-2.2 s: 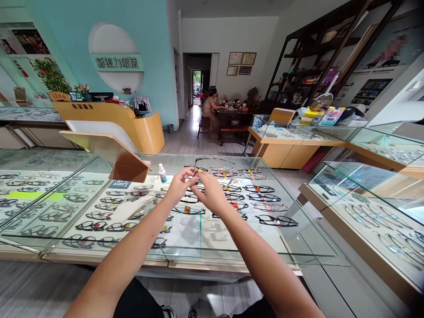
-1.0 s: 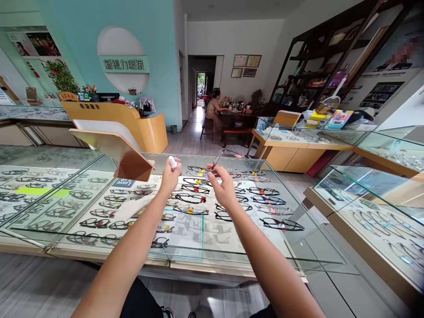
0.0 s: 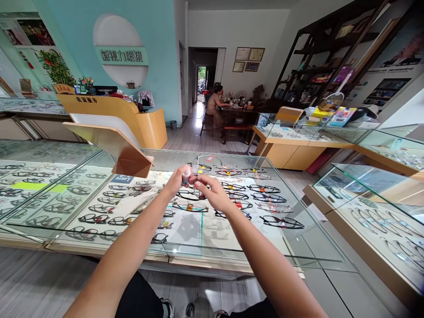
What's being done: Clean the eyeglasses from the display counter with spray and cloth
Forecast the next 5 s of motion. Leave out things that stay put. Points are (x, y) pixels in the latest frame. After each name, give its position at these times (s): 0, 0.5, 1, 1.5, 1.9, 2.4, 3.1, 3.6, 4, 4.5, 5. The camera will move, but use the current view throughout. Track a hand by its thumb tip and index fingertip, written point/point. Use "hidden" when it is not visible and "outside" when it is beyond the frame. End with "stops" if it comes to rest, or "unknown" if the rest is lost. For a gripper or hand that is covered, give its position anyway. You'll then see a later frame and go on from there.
thin-rimmed eyeglasses: (197, 175) (210, 167) (213, 167) (211, 166) (212, 165) (213, 166) (219, 164) (224, 159) (219, 160) (215, 161) (216, 161)
small white spray bottle: (186, 176) (192, 177) (181, 165) (169, 167) stops
beige cleaning cloth: (131, 205) (131, 205) (131, 205) (131, 205) (131, 205) (130, 207) (171, 185) (202, 186) (204, 189) stops
left hand: (189, 164)/(189, 177) (197, 171)/(193, 181) (185, 162)/(185, 169) (173, 172)/(172, 167) (172, 172)/(172, 166) (153, 192)/(150, 187) (174, 155)/(175, 156) (204, 162)/(206, 165) (206, 163)/(212, 170) (211, 170)/(214, 175) (213, 173)/(216, 170)
right hand: (195, 182)/(188, 184) (206, 170)/(199, 172) (207, 170)/(200, 171) (208, 170)/(200, 170) (209, 169)/(201, 169) (209, 169)/(202, 168) (215, 165)/(207, 165) (223, 164)/(214, 162) (218, 166)/(210, 166) stops

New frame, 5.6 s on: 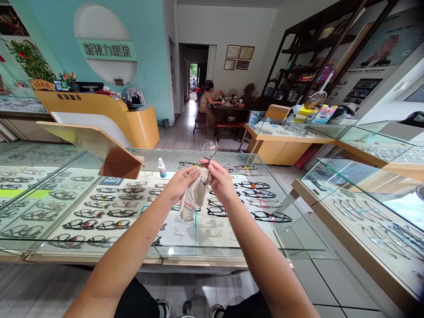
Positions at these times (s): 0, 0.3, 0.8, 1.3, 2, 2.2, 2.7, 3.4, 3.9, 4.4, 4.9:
left hand: (202, 170)/(205, 173) (205, 175)/(207, 165) (205, 175)/(207, 171) (206, 176)/(204, 166) (205, 171)/(207, 170) (206, 174)/(205, 172) (207, 176)/(204, 170) (201, 171)/(200, 168) (204, 174)/(203, 167) (208, 175)/(207, 172) (208, 176)/(208, 173)
right hand: (207, 165)/(200, 163) (206, 165)/(199, 164) (208, 165)/(200, 163) (208, 166)/(200, 164) (208, 165)/(201, 163) (207, 166)/(200, 164) (205, 166)/(197, 165) (202, 169)/(199, 182) (203, 169)/(194, 170) (207, 165)/(197, 165) (207, 165)/(197, 165)

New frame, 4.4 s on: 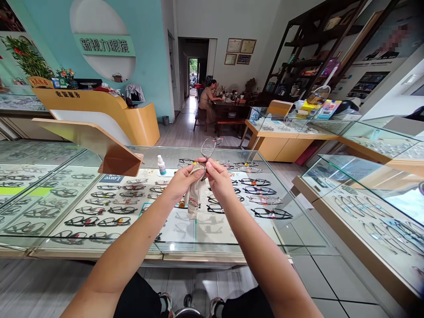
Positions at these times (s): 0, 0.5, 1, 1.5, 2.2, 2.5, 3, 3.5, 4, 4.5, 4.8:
left hand: (207, 171)/(207, 169) (207, 173)/(207, 170) (202, 168)/(207, 169) (206, 177)/(206, 172) (207, 173)/(204, 164) (205, 170)/(202, 169) (206, 171)/(209, 171) (211, 182)/(208, 169) (207, 171)/(202, 168) (208, 176)/(209, 171) (210, 181)/(206, 172)

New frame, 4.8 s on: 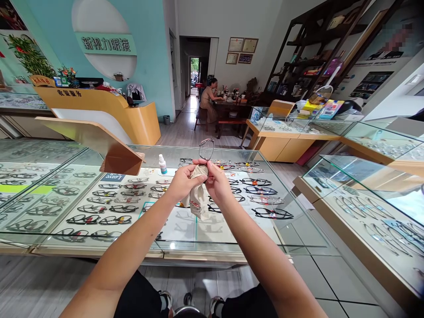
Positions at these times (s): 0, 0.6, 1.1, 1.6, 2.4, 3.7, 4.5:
thin-rimmed eyeglasses: (205, 158) (205, 158) (203, 158) (202, 161) (197, 167) (213, 157) (210, 161)
beige cleaning cloth: (198, 189) (196, 188) (198, 190) (195, 188) (186, 172) (197, 174) (192, 176)
left hand: (212, 180)/(208, 171) (211, 176)/(203, 173) (211, 177)/(204, 164) (205, 168)/(193, 163) (182, 152)/(184, 149) (187, 156)/(188, 160) (186, 156)/(190, 164)
right hand: (208, 161)/(197, 161) (205, 163)/(197, 163) (204, 162)/(196, 163) (203, 164)/(198, 166) (198, 168)/(193, 173) (216, 157)/(209, 161) (213, 159)/(208, 163)

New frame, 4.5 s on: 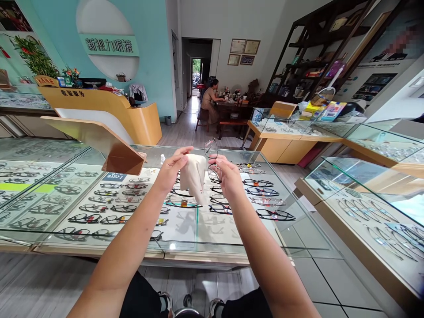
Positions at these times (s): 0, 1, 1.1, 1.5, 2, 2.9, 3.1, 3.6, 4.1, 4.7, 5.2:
thin-rimmed eyeglasses: (213, 162) (204, 167) (203, 167) (200, 167) (199, 166) (199, 165) (200, 165) (197, 169) (196, 166) (193, 166) (193, 169)
beige cleaning cloth: (194, 176) (192, 177) (192, 177) (191, 178) (193, 178) (193, 177) (194, 175) (197, 167) (198, 167) (192, 166) (192, 170)
left hand: (188, 156)/(192, 165) (191, 163)/(192, 168) (192, 164)/(192, 167) (188, 163)/(191, 172) (193, 165)/(191, 170) (195, 162)/(193, 164) (198, 161)/(190, 161) (199, 163)/(199, 160) (196, 160)/(200, 156) (202, 166)/(196, 157) (194, 156)/(193, 160)
right hand: (215, 159)/(210, 163) (206, 167)/(201, 172) (205, 167)/(201, 173) (202, 169)/(199, 176) (198, 171)/(198, 179) (198, 170)/(196, 178) (200, 170)/(196, 177) (196, 170)/(192, 176) (196, 169)/(192, 176) (195, 170)/(191, 179) (193, 173)/(192, 186)

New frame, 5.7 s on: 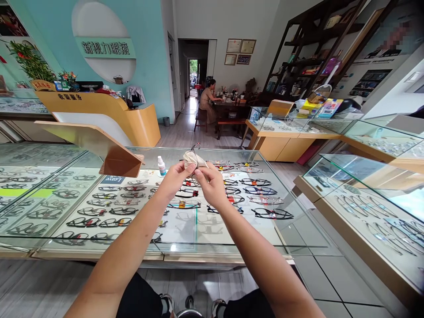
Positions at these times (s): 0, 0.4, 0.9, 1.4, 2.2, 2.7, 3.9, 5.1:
beige cleaning cloth: (193, 163) (191, 164) (188, 165) (193, 166) (192, 174) (192, 173) (193, 175) (183, 168)
left hand: (196, 163)/(197, 167) (198, 169)/(195, 165) (196, 166)/(191, 164) (193, 167)/(191, 158) (197, 171)/(194, 164) (197, 170)/(194, 161) (195, 163)/(191, 166) (172, 151)/(179, 155)
right hand: (195, 169)/(190, 177) (192, 171)/(190, 180) (190, 173)/(187, 182) (195, 169)/(192, 179) (193, 175)/(189, 185) (195, 172)/(191, 183) (193, 173)/(192, 185) (206, 164)/(199, 172)

